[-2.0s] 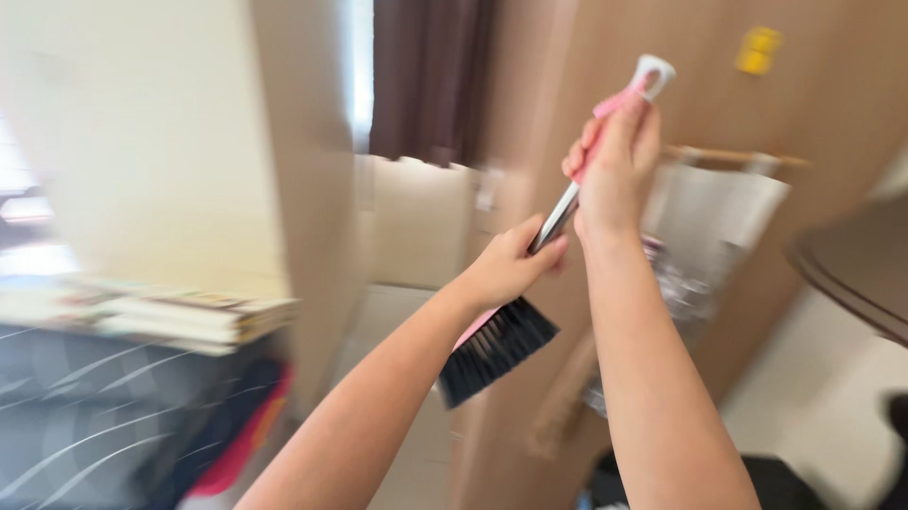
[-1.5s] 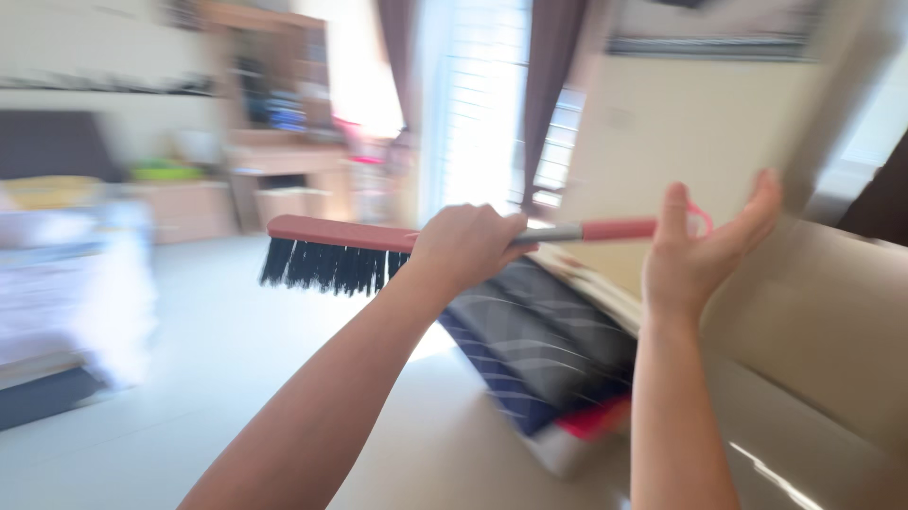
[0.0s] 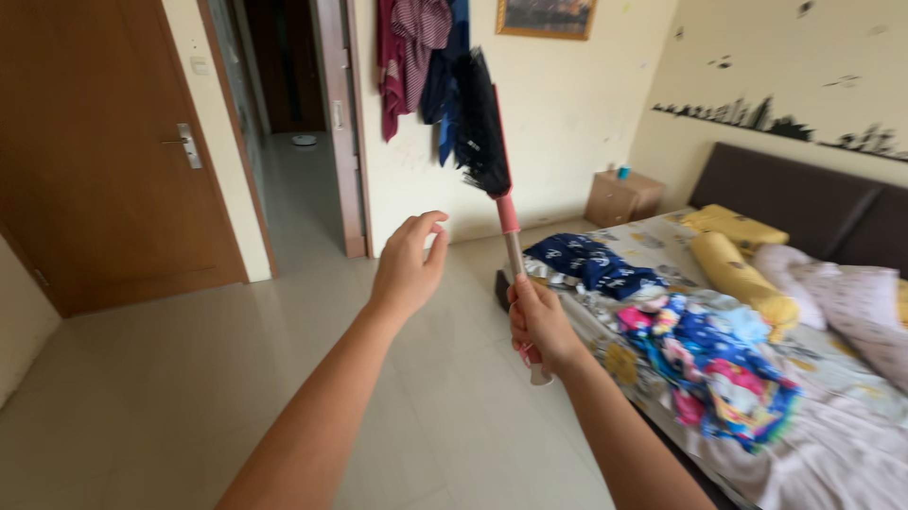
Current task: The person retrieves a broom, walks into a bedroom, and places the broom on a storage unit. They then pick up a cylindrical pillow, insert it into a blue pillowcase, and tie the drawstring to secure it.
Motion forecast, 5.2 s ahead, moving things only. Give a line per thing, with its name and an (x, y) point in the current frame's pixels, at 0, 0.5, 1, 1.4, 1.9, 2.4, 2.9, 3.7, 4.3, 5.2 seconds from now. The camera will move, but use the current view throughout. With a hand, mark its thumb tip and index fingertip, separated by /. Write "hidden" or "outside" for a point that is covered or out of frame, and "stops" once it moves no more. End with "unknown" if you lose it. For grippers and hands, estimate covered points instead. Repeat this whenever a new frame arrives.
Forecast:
pink hand broom with black bristles: (506, 215) (395, 121) (320, 97) (325, 90) (293, 77) (293, 69) (298, 65) (342, 64) (352, 53) (367, 53)
left hand: (443, 235)/(443, 219) (374, 135)/(375, 131) (290, 97)/(293, 100) (305, 88)/(306, 92) (279, 76)/(281, 79) (285, 68)/(287, 71) (291, 60)/(292, 63) (329, 63)/(330, 66) (338, 54)/(339, 55) (355, 54)/(356, 56)
right hand: (521, 275)/(513, 301) (406, 158)/(404, 176) (330, 122)/(330, 136) (332, 109)/(331, 120) (300, 92)/(298, 101) (296, 83)/(294, 91) (301, 76)/(298, 83) (342, 73)/(339, 78) (353, 63)/(352, 68) (367, 60)/(365, 65)

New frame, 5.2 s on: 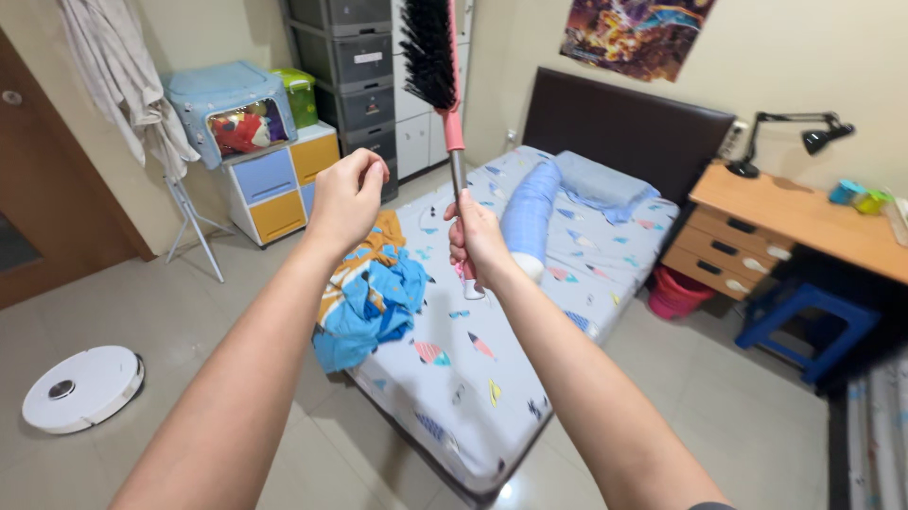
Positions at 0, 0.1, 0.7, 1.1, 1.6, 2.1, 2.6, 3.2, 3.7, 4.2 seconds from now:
pink hand broom with black bristles: (453, 135) (415, 125) (355, 99) (351, 79) (329, 80) (335, 81) (307, 37) (271, 52) (273, 87) (266, 78)
left hand: (377, 167)/(380, 175) (352, 151)/(355, 159) (319, 108)/(321, 114) (322, 85)/(324, 89) (309, 86)/(312, 90) (340, 109)/(348, 109) (327, 63)/(328, 68) (280, 62)/(281, 69) (274, 100)/(278, 94) (269, 92)/(271, 89)
right hand: (467, 192)/(450, 219) (433, 176)/(420, 202) (374, 139)/(368, 158) (368, 123)/(362, 139) (339, 118)/(333, 132) (337, 118)/(334, 128) (313, 75)/(312, 78) (270, 72)/(272, 76) (271, 103)/(276, 98) (267, 98)/(275, 92)

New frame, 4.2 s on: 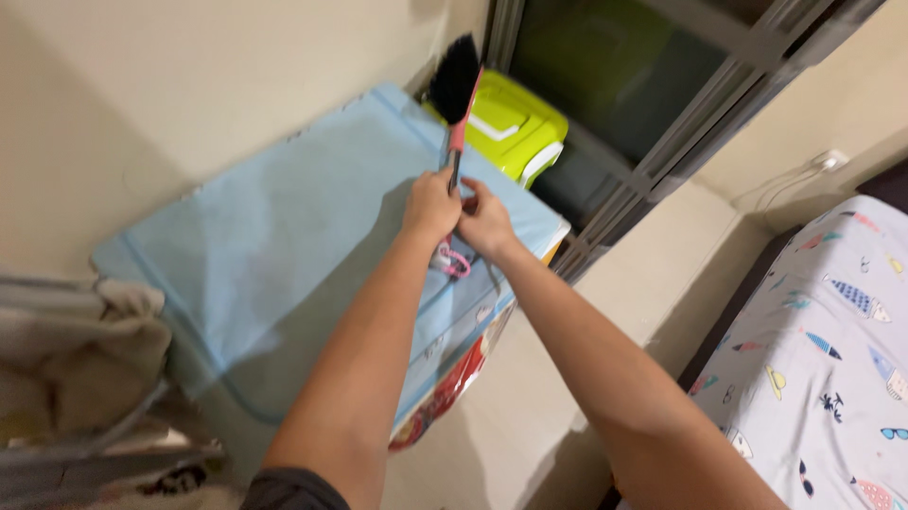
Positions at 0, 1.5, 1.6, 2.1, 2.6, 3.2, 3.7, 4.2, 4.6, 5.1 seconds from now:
pink hand broom with black bristles: (454, 153) (525, 338) (525, 338) hidden hidden hidden hidden hidden hidden hidden
left hand: (455, 189)/(454, 173) outside outside outside unknown
right hand: (451, 210)/(463, 179) outside outside outside unknown

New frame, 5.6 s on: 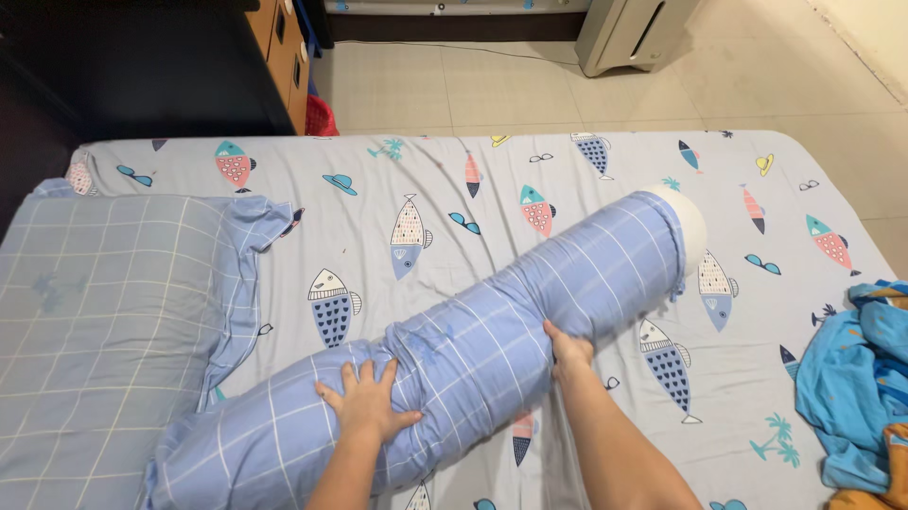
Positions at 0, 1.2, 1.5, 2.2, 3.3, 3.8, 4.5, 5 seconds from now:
white bolster pillow in blue checked case: (461, 361) (774, 398) (867, 503) outside outside outside outside outside
left hand: (418, 422)/(390, 362) (899, 463)/(839, 411) outside unknown
right hand: (542, 318)/(565, 335) outside outside unknown

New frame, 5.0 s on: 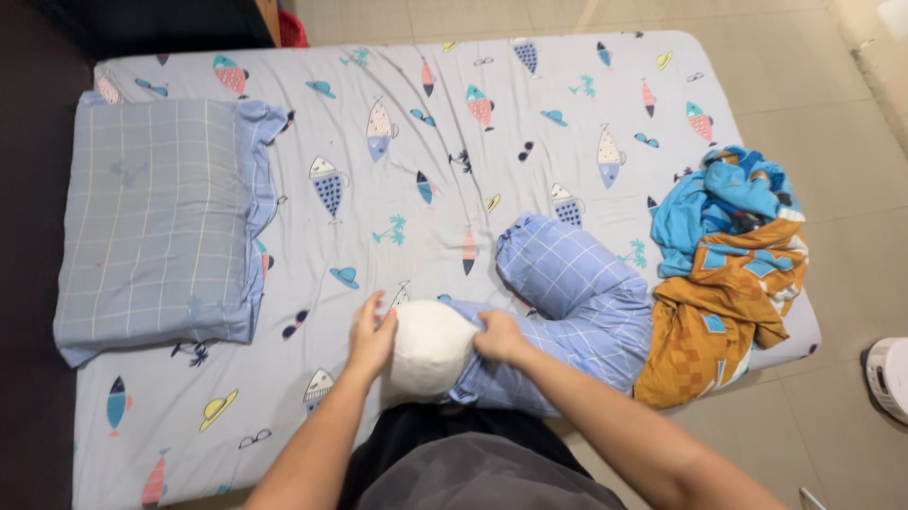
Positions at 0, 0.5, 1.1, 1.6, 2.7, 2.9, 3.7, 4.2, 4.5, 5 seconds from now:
white bolster pillow in blue checked case: (582, 347) (549, 87) (576, 125) (628, 177) (510, 73) (476, 107) (474, 127) (489, 106) (505, 97) (465, 111)
left hand: (398, 310)/(385, 289) (495, 58)/outside (606, 186)/(663, 23) (551, 134)/(533, 136) (611, 154)/(619, 148) (478, 120)/(475, 117) (462, 106)/(457, 132) (420, 32)/(432, 50) (435, 39)/(448, 58) (376, 137)/(395, 153)
right hand: (478, 338)/(474, 328) outside outside outside/(707, 55) (539, 154)/(541, 151) (519, 154)/(515, 153) (478, 194)/(477, 153) (475, 158)/(495, 100) (499, 146)/(507, 125) (518, 129)/(526, 143)

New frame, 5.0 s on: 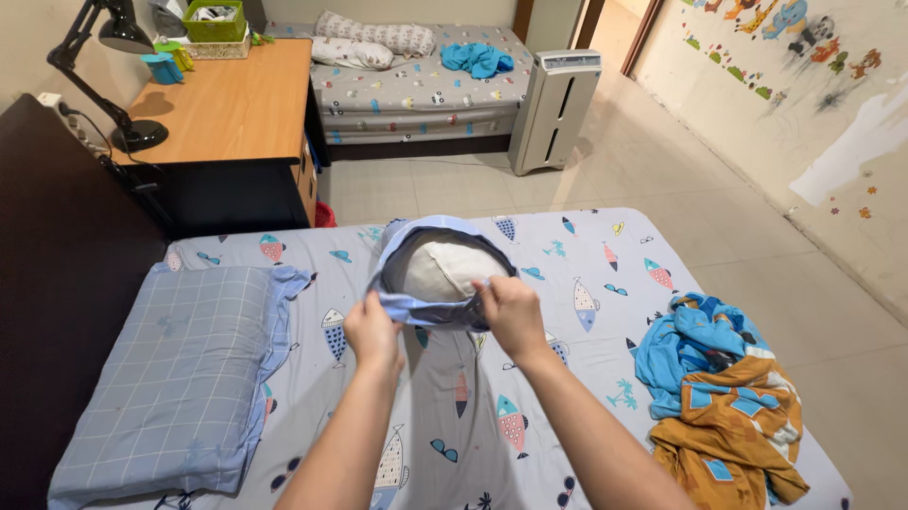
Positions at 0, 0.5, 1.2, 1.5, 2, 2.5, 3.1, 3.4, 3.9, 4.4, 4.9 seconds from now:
white bolster pillow in blue checked case: (440, 272) (426, 289) (452, 291) (450, 272) (460, 272) (431, 327) (423, 314) (460, 216) (448, 360) (445, 360) (469, 377)
left hand: (376, 291)/(389, 302) (456, 313)/(457, 304) (532, 345)/(527, 331) (511, 285)/(503, 259) (503, 264)/(508, 254) (418, 260)/(433, 287) (410, 216)/(428, 262) (437, 171)/(431, 183) (417, 237)/(412, 262) (426, 266)/(418, 280) (468, 272)/(474, 259)
right hand: (476, 283)/(484, 293) (487, 311)/(500, 325) (536, 286)/(568, 320) (595, 368)/(638, 385) (700, 221)/(704, 243) (516, 265)/(529, 267) (459, 333)/(454, 316) (528, 240)/(517, 225) (491, 321)/(495, 305) (546, 252)/(555, 269) (549, 258)/(542, 282)

